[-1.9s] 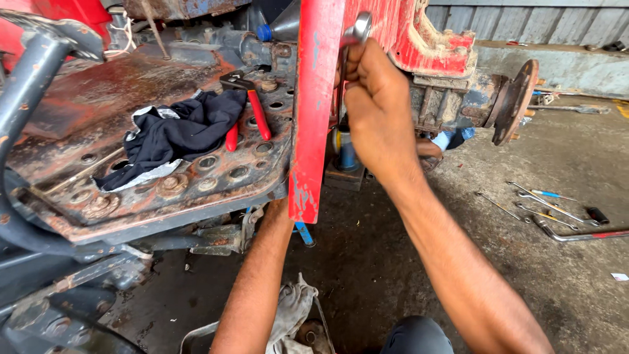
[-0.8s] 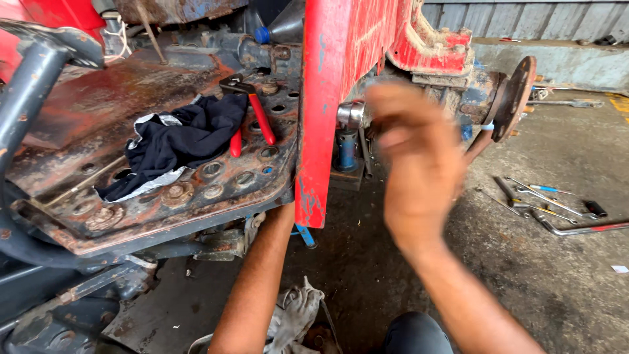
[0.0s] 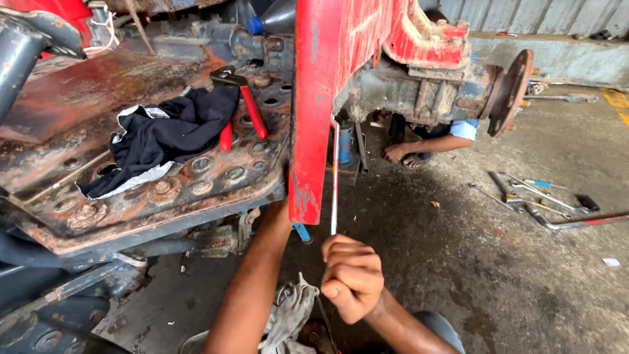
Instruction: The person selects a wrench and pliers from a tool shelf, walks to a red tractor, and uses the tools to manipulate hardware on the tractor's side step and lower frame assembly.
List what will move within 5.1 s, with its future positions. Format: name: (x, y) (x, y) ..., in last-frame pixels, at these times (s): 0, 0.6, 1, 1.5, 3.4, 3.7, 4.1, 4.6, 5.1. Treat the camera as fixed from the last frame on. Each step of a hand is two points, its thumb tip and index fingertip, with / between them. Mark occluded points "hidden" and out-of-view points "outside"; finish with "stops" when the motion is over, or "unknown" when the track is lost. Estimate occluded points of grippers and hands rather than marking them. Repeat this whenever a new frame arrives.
long silver ring wrench: (335, 192) (357, 153) (368, 60) (362, 31) (374, 60) (359, 43) (337, 169) (357, 140) (352, 55)
right hand: (320, 284)/(331, 287) (360, 177)/(367, 174) (396, 11)/(393, 6) outside (400, 14)/(398, 11) outside (357, 225)/(359, 222) (366, 167)/(357, 162) (369, 17)/(365, 25)

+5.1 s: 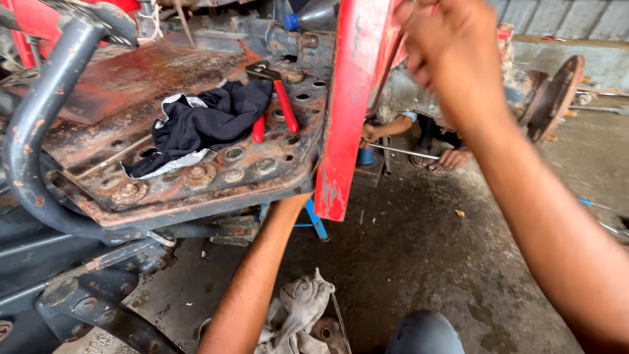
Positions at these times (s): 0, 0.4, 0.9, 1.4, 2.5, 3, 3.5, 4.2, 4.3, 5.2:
long silver ring wrench: (390, 59) (374, 193) (355, 192) (357, 189) (375, 225) (320, 224) (354, 231) outside outside outside
ring wrench with yellow band: hidden hidden hidden hidden hidden hidden (365, 190) hidden hidden (280, 346)
left hand: (327, 153)/(324, 133) (330, 155)/(327, 135) (325, 153)/(320, 133) (331, 157)/(326, 138) (330, 180)/(336, 168) (332, 204)/(339, 199) (347, 225)/(348, 227) (304, 226)/(301, 223) (307, 229)/(303, 225) unknown
right hand: (411, 22)/(406, 30) (380, 199)/(371, 188) (360, 161)/(355, 163) (370, 170)/(361, 174) (379, 209)/(374, 209) (330, 194)/(315, 193) (355, 204)/(349, 207) outside/(258, 340) outside/(256, 338) (372, 186)/(363, 192)

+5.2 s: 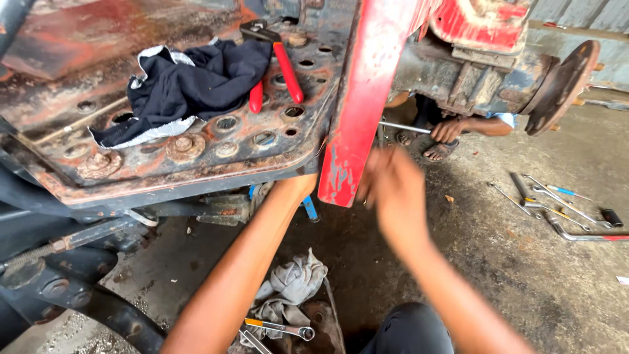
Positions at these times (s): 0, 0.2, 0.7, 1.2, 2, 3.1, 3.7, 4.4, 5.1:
right hand: (378, 164)/(368, 170) (384, 83)/(367, 109) (376, 82)/(372, 96) (377, 84)/(366, 102) (376, 84)/(376, 101) (382, 87)/(386, 80) (377, 98)/(381, 80) (382, 101)/(392, 82) (389, 118)/(393, 109)

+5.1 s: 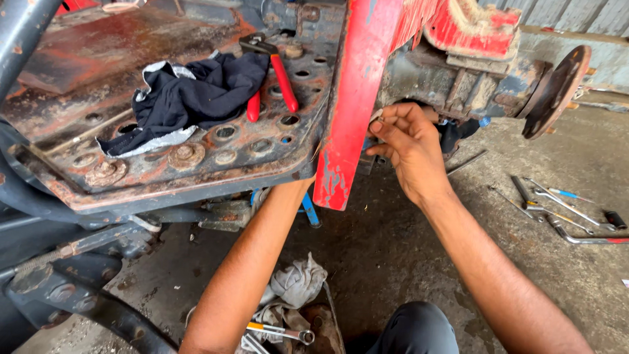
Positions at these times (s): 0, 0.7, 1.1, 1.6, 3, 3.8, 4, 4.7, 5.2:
rusty bolt with washer: (375, 116) (343, 184) (330, 213) hidden (346, 201) (338, 215) (340, 208) (339, 215) (336, 218)
right hand: (379, 124)/(384, 115) (356, 190)/(355, 183) (336, 208)/(339, 204) (344, 208)/(343, 204) (353, 203)/(350, 203) (347, 207)/(347, 209) (350, 205)/(346, 215) (351, 204)/(343, 220) (346, 209)/(338, 217)

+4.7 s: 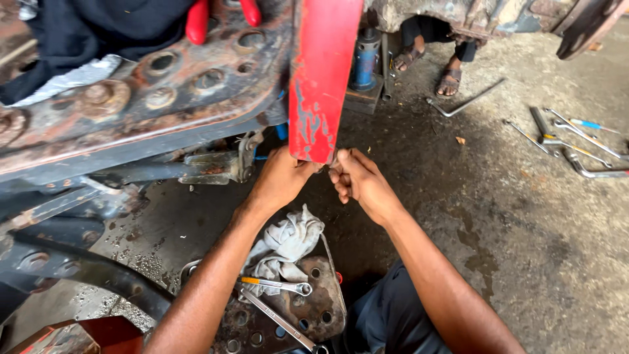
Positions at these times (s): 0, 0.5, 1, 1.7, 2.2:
left hand: (320, 160)/(320, 155) (319, 168)/(321, 156) (316, 162)/(319, 167) (251, 180)/(262, 170) (250, 228)/(256, 211)
right hand: (344, 150)/(336, 169) (339, 157)/(330, 166) (334, 159)/(329, 159) (248, 230)/(227, 197) (96, 36)/(110, 14)

